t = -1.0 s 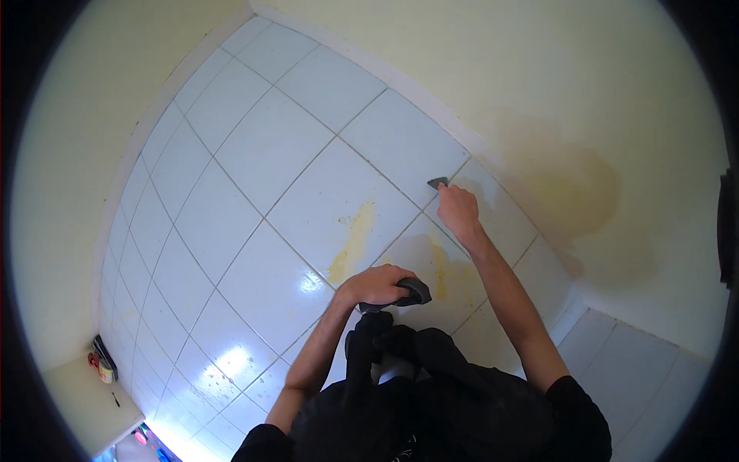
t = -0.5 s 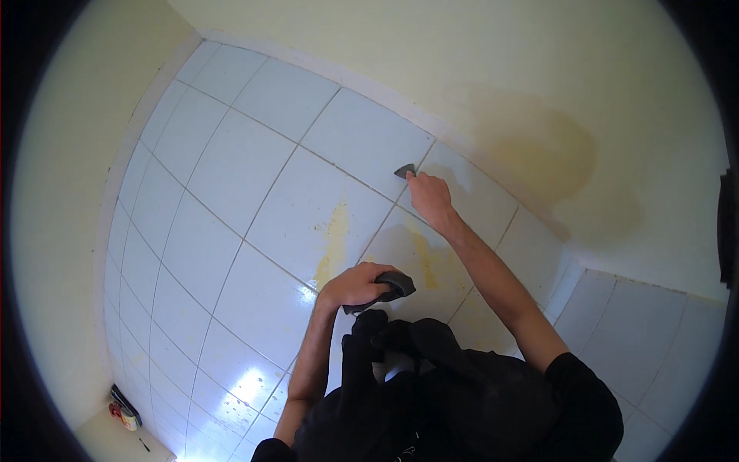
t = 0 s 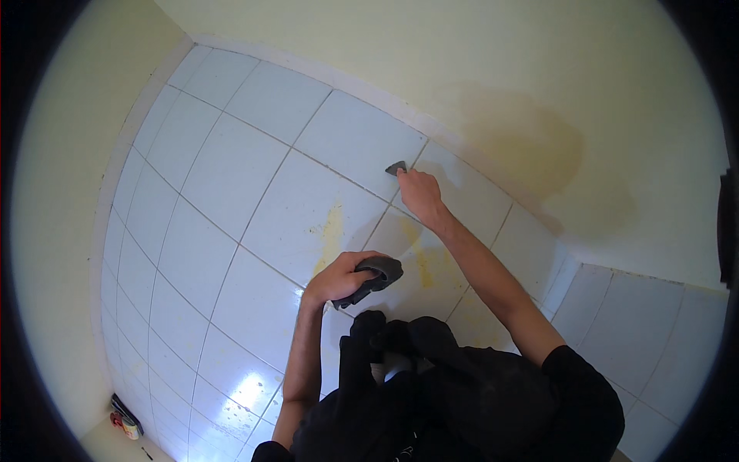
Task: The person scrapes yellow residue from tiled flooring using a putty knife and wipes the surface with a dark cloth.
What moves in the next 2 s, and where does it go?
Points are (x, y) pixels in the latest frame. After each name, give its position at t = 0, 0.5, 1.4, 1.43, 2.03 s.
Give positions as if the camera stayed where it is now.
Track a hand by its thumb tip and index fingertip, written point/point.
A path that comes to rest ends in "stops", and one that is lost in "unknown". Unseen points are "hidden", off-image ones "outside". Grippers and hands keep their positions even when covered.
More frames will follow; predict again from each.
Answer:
metal putty knife: (397, 169) (396, 168) (386, 172) (388, 175) (378, 160)
left hand: (375, 275)/(390, 264) (370, 268)/(386, 251) (364, 270)/(379, 251) stops
right hand: (404, 180)/(407, 182) (404, 181)/(406, 184) (395, 185)/(397, 190) (395, 185)/(397, 190) (385, 171)/(390, 179)

